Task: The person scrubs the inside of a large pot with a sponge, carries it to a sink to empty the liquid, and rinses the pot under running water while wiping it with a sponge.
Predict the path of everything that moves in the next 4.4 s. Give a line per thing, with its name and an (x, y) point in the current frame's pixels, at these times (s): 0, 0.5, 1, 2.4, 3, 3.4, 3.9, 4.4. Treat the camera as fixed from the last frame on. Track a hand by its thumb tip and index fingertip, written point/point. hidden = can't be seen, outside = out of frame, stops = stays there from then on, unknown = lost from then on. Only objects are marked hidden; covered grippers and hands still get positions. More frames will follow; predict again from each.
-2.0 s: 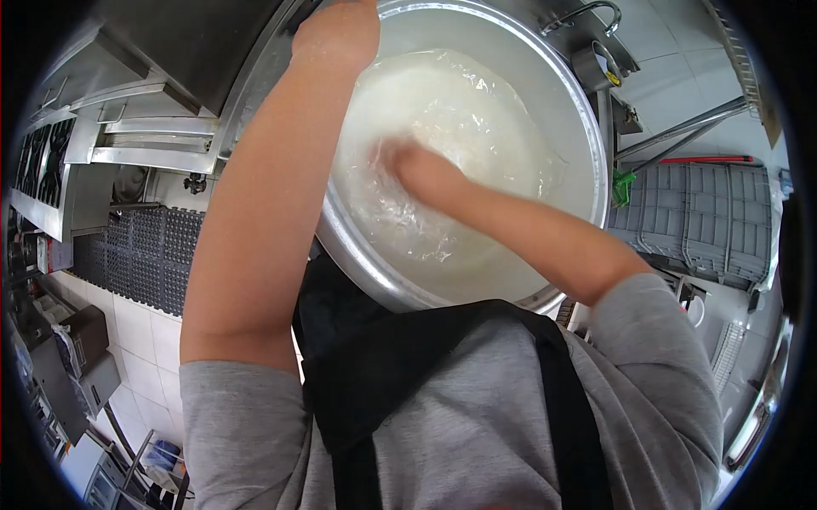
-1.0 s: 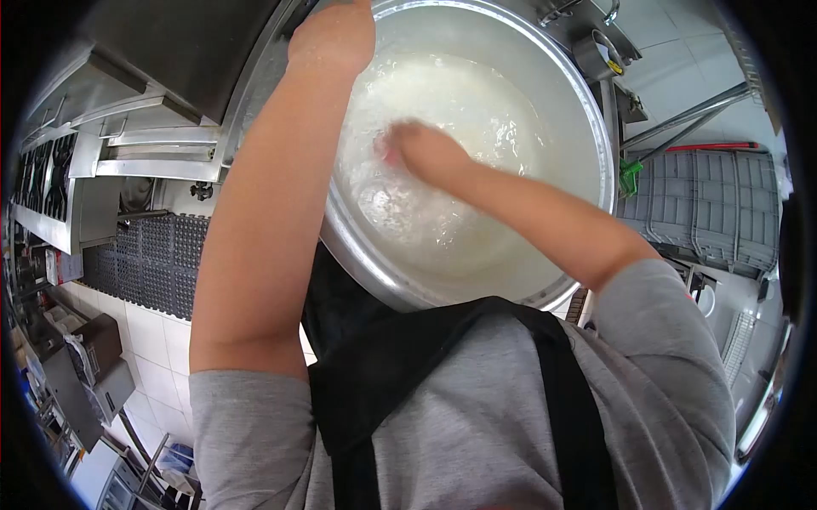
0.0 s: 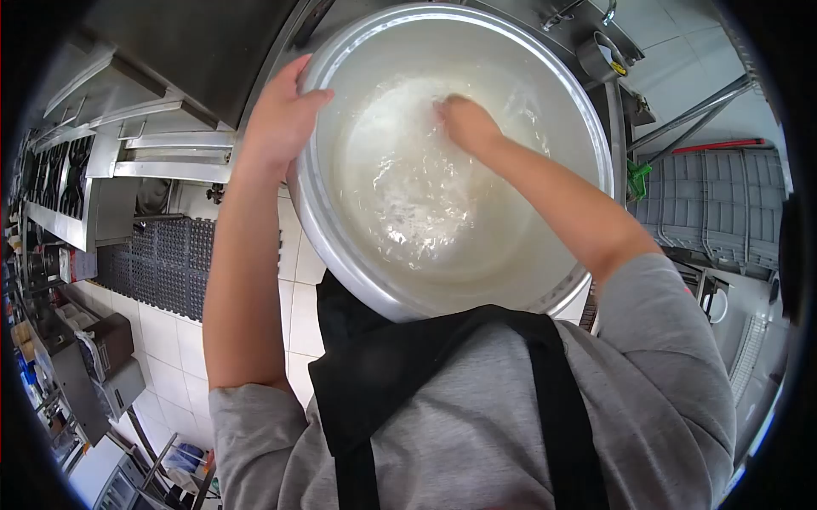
small round red cap: (440, 111) (366, 203) (408, 159) (354, 197) (367, 173) (375, 158) (429, 180) (359, 68)
left hand: (336, 90)/(325, 61) (316, 163)/(276, 119) (342, 70)/(321, 46) (337, 77)/(319, 54) (327, 41)/(304, 5) (346, 59)/(332, 30) (302, 97)/(275, 49) (337, 38)/(320, 29)
right hand: (443, 121)/(442, 120) (372, 205)/(373, 199) (418, 163)/(417, 159) (362, 202)/(358, 195) (450, 146)/(447, 141) (381, 165)/(384, 161) (436, 184)/(434, 177) (360, 53)/(356, 67)

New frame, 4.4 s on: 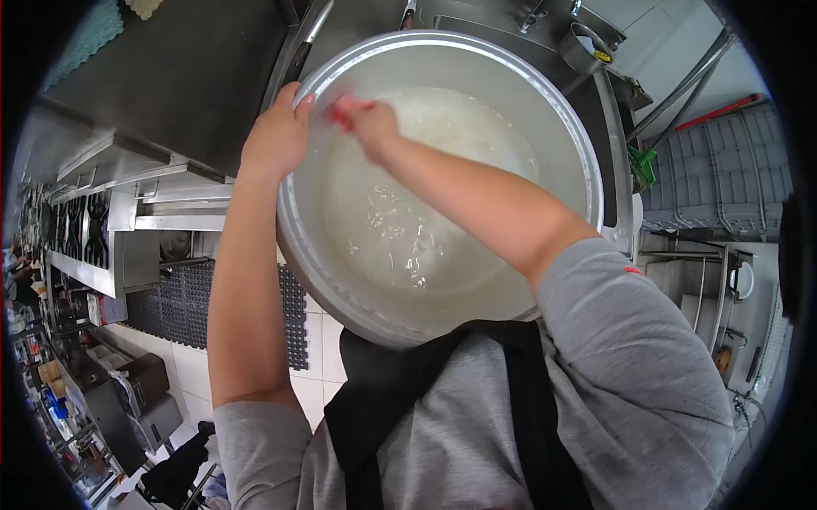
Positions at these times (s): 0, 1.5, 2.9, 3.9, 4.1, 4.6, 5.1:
large aluminium pot: (439, 186) hidden (422, 188) stops
small round red cap: (340, 113) (410, 170) (427, 188) (390, 137) (416, 205) (408, 208) (367, 227)
right hand: (337, 100)/(337, 113) (419, 175)/(416, 172) (442, 189)/(430, 183) (417, 155)/(415, 152) (421, 197)/(413, 191) (414, 205)/(405, 197) (373, 232)/(376, 224)

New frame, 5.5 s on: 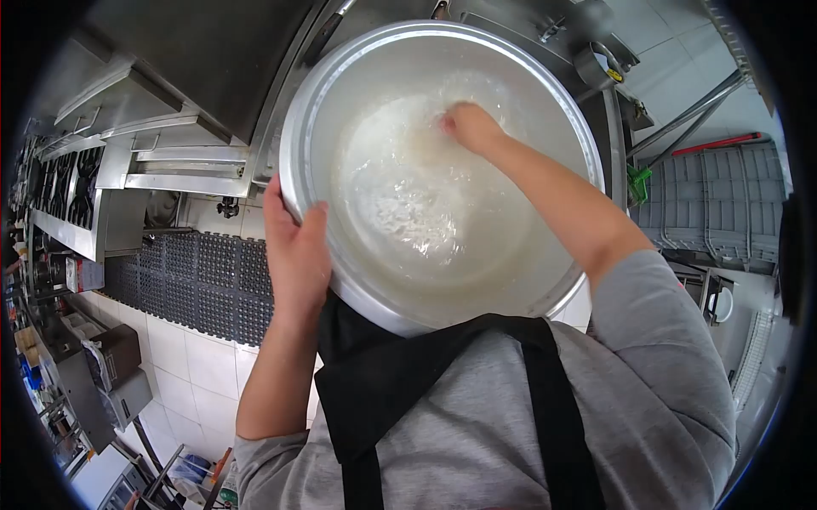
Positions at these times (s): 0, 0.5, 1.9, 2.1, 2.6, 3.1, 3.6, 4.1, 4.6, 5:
small round red cap: (444, 122) hidden (395, 135) (431, 186) (411, 163) (392, 142) (429, 171) (426, 163) (422, 147) (419, 134)
left hand: (319, 196)/(292, 159) (334, 76)/(323, 49) (332, 81)/(319, 50) (333, 79)/(318, 50) (335, 81)/(321, 51) (335, 82)/(321, 51) (332, 81)/(320, 50) (334, 82)/(320, 50) (334, 81)/(319, 52) (324, 102)/(317, 91)
right hand: (448, 129)/(449, 129) (444, 156)/(437, 151) (408, 146)/(405, 146) (437, 183)/(433, 182) (413, 144)/(407, 140) (412, 152)/(405, 147) (435, 168)/(429, 166) (439, 164)/(431, 160) (420, 135)/(415, 131) (370, 195)/(361, 188)

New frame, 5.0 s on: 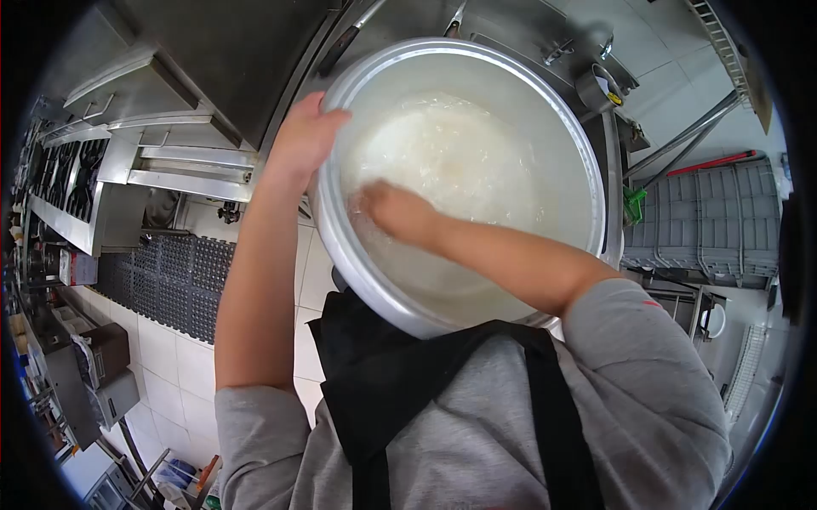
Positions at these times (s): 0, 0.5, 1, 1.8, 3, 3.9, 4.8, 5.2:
large aluminium pot: (457, 186) (456, 188) (456, 185) (460, 186) (472, 168) (464, 177) stops
small round red cap: (430, 151) (427, 134) (377, 117) (381, 87) (435, 75) (405, 207) (436, 200) (434, 187)
left hand: (346, 113)/(336, 102) (320, 145)/(275, 106) (340, 100)/(322, 71) (335, 95)/(319, 77) (401, 254)/(348, 213) (350, 95)/(334, 63) stops
right hand: (380, 208)/(371, 201) (427, 148)/(424, 140) (369, 112)/(366, 124) (367, 84)/(363, 93) (428, 62)/(419, 69) (412, 210)/(406, 202) (449, 201)/(439, 197) (444, 192)/(438, 189)

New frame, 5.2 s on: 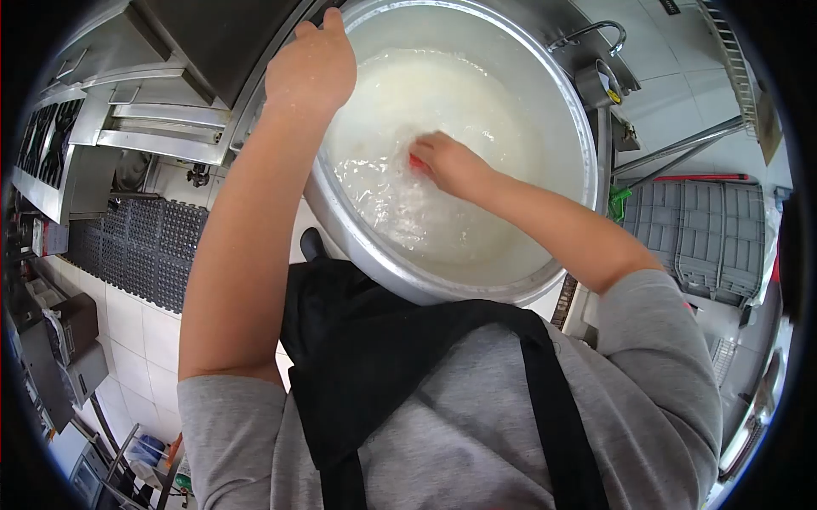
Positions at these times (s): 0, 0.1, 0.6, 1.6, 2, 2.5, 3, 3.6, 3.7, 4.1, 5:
small round red cap: (416, 159) (408, 145) (432, 174) (399, 145) (403, 130) (421, 190) (393, 166) (388, 181) (388, 184) (387, 184) (407, 110)
left hand: (336, 51)/(324, 16) (337, 50)/(326, 15) (334, 50)/(324, 15) (323, 51)/(317, 14) (337, 49)/(328, 12) (338, 48)/(328, 13) (337, 50)/(327, 14) (338, 50)/(326, 15) (338, 50)/(326, 15) (337, 50)/(324, 15) (362, 45)/(342, 9)
right hand: (427, 166)/(421, 162) (421, 158)/(413, 151) (435, 165)/(430, 164) (415, 160)/(404, 149) (418, 148)/(405, 141) (421, 186)/(413, 177) (407, 165)/(401, 161) (378, 162)/(371, 155) (388, 182)/(382, 176) (390, 186)/(384, 178) (414, 125)/(417, 123)

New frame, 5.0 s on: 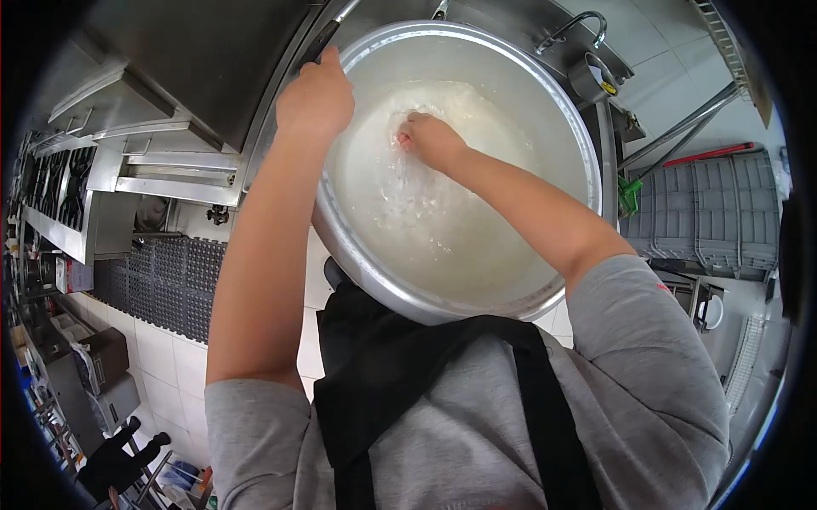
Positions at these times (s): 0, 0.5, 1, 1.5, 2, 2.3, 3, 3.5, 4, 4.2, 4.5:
small round red cap: (403, 138) (427, 177) (436, 180) hidden hidden hidden hidden hidden (519, 196) (500, 204) hidden
right hand: (411, 151)/(415, 148) (434, 170)/(426, 163) (443, 175)/(438, 170) (464, 148)/(460, 146) (387, 135)/(384, 135) (544, 169)/(543, 165) (505, 103)/(498, 98) (496, 112)/(491, 105) (538, 198)/(546, 178) (497, 208)/(497, 184) (526, 177)/(532, 162)

